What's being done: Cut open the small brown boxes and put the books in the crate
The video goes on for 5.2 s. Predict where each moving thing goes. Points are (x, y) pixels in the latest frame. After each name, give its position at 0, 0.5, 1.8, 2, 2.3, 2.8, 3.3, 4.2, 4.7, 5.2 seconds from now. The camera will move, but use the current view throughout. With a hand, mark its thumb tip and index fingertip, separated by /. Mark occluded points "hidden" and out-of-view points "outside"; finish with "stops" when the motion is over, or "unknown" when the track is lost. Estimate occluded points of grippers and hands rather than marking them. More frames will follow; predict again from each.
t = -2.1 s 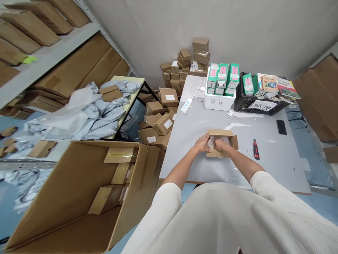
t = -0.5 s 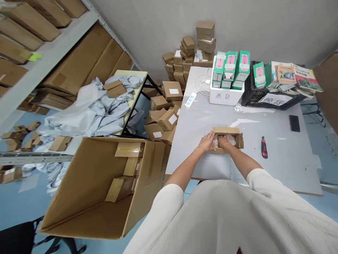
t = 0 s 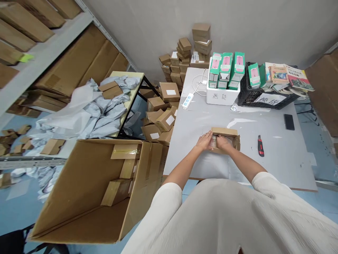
small colorful book: hidden (220, 140) (228, 128) (229, 131) (230, 132) (233, 128) (238, 126) (228, 124) (227, 121) (222, 126)
white foam wrapping sleeve: (220, 142) (219, 141) (228, 136) (228, 138) (227, 139) (220, 136) (224, 141) (224, 138) stops
left hand: (213, 151)/(214, 131) (214, 151)/(212, 131) (227, 129)/(223, 127) (226, 132)/(224, 129) (222, 132)/(225, 128) (212, 130)/(216, 127) (217, 137)/(222, 137) (223, 124)/(221, 123) (226, 124)/(224, 123) (219, 121)/(218, 121)
right hand: (216, 145)/(216, 139) (223, 142)/(219, 140) (234, 126)/(236, 126) (237, 122)/(235, 122) (234, 126)/(232, 126) (241, 121)/(238, 122) (247, 120)/(244, 120) (231, 132)/(233, 129) (230, 129)/(227, 126) (229, 129)/(228, 123)

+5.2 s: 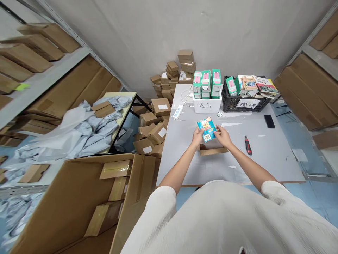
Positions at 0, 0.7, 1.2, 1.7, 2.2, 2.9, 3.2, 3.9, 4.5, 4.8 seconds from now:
small colorful book: (207, 130) (209, 127) (204, 129) (215, 124) (236, 113) (248, 89) (248, 84) stops
left hand: (204, 125)/(204, 126) (209, 127)/(208, 127) (200, 127)/(201, 128) (213, 132)/(212, 129) (232, 121)/(228, 116) (244, 93)/(240, 92) (242, 91)/(239, 91) (242, 97)/(241, 96) (236, 109)/(235, 107) (225, 116)/(225, 114)
right hand: (213, 131)/(213, 126) (210, 133)/(208, 130) (212, 133)/(212, 129) (220, 131)/(221, 132) (241, 120)/(240, 119) (253, 94)/(250, 94) (252, 90)/(251, 91) (248, 97)/(245, 97) (245, 109)/(242, 109) (236, 116)/(234, 116)

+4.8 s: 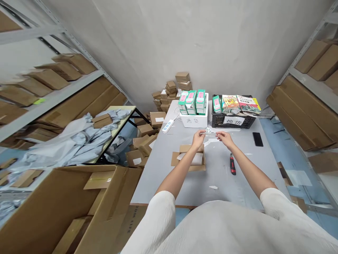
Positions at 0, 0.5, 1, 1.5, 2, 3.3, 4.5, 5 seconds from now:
opened small brown cardboard box: (190, 159) (190, 159) (193, 159) (194, 160) (193, 155) (126, 153) hidden hidden
white foam wrapping sleeve: (191, 159) (191, 159) (190, 161) (192, 161) (190, 158) (120, 155) hidden hidden
left hand: (205, 134)/(206, 132) (177, 149)/(179, 145) (178, 155)/(177, 151) (181, 163)/(183, 160) (182, 161)/(184, 159) (123, 162)/(126, 158) (145, 158)/(148, 154) (155, 165)/(157, 161)
right hand: (216, 135)/(216, 134) (208, 151)/(208, 147) (204, 156)/(209, 152) (202, 160)/(206, 158) (203, 157)/(204, 154) (141, 146)/(148, 143) (163, 150)/(165, 150) (170, 158)/(172, 158)

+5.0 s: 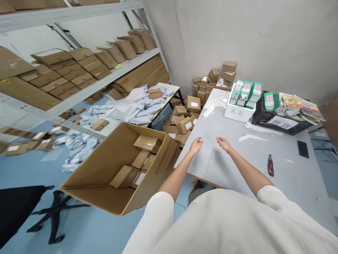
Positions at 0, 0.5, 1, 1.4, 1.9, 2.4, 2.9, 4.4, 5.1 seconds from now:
small taped brown box: (121, 176) (121, 176) (121, 176) (121, 176) (121, 176) (121, 176) (121, 176) (116, 171) (105, 152)
left hand: (201, 141)/(202, 138) (181, 152)/(182, 149) (151, 164)/(153, 161) (130, 173)/(131, 169) (124, 177)/(125, 175) (127, 178)/(127, 177) (130, 181)/(128, 181) (124, 176)/(120, 181) (100, 154)/(101, 154)
right hand: (216, 138)/(215, 139) (194, 145)/(193, 147) (163, 153)/(166, 154) (144, 158)/(149, 159) (135, 160)/(137, 161) (133, 168)/(133, 167) (135, 173)/(130, 170) (129, 164)/(133, 159) (128, 152)/(132, 142)

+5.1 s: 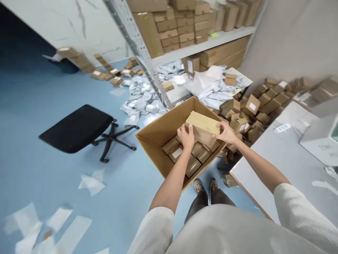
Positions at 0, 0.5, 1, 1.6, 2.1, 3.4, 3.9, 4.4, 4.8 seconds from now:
small taped brown box: (203, 128) (259, 149) (278, 169) (283, 171) (291, 170) stops
left hand: (190, 125)/(187, 123) (251, 143)/(247, 141) (271, 165)/(269, 163) (263, 159)/(260, 155) (203, 153)/(202, 147) (190, 153)/(189, 150) (193, 156)/(191, 149) (191, 154)/(190, 148) (190, 151)/(186, 142)
right hand: (214, 136)/(218, 128) (268, 166)/(274, 156) (291, 187)/(293, 178) (278, 175)/(280, 166) (231, 155)/(230, 147) (196, 146)/(193, 142) (195, 147)/(189, 140) (194, 145)/(188, 140) (197, 145)/(189, 138)

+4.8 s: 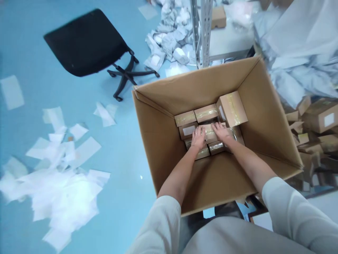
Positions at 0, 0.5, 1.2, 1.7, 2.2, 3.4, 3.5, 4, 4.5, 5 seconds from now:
small taped brown box: (211, 133) (226, 135) outside outside outside outside hidden hidden hidden hidden
left hand: (206, 142)/(206, 128) (212, 143)/(221, 119) (300, 218)/outside (305, 246)/(328, 229) (310, 238)/(314, 216) (190, 146)/(189, 136) (191, 145)/(189, 136) (196, 139)/(194, 136) (197, 145)/(191, 137) (197, 148)/(193, 139)
right hand: (218, 138)/(212, 124) (235, 145)/(232, 121) (324, 247)/outside outside outside (231, 146)/(228, 132) (224, 143)/(221, 130) (206, 134)/(206, 129) (198, 135)/(199, 131) (197, 136)/(195, 126)

